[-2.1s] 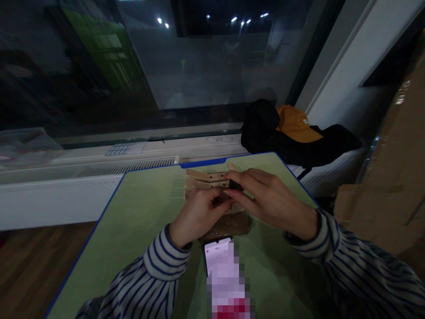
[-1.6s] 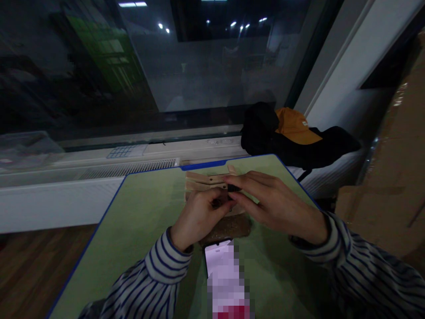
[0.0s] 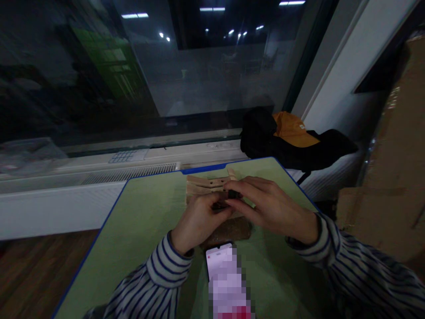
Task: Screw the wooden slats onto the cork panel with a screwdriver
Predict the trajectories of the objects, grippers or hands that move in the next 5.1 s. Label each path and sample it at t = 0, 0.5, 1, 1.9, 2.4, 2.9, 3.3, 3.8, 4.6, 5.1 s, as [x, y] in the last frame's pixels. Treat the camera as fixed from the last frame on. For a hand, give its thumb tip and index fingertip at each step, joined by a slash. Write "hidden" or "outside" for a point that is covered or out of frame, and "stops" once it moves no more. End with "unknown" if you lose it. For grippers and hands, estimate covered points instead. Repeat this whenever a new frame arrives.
right hand: [231, 205]/[223, 190] [233, 203]/[224, 186] [232, 202]/[224, 185] [232, 201]/[222, 185] [232, 202]/[221, 187] [230, 201]/[223, 186] [236, 197]/[221, 182] [232, 200]/[224, 188] stops

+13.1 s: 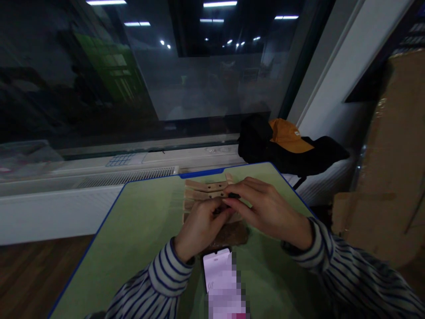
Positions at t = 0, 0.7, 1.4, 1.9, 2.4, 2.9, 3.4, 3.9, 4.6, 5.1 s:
right hand: [229, 203]/[224, 194] [231, 203]/[219, 187] [230, 202]/[223, 191] [229, 204]/[221, 194] [229, 203]/[220, 190] [228, 205]/[224, 193] [229, 206]/[220, 191] [227, 200]/[223, 189] [227, 202]/[223, 194] [227, 205]/[220, 190]

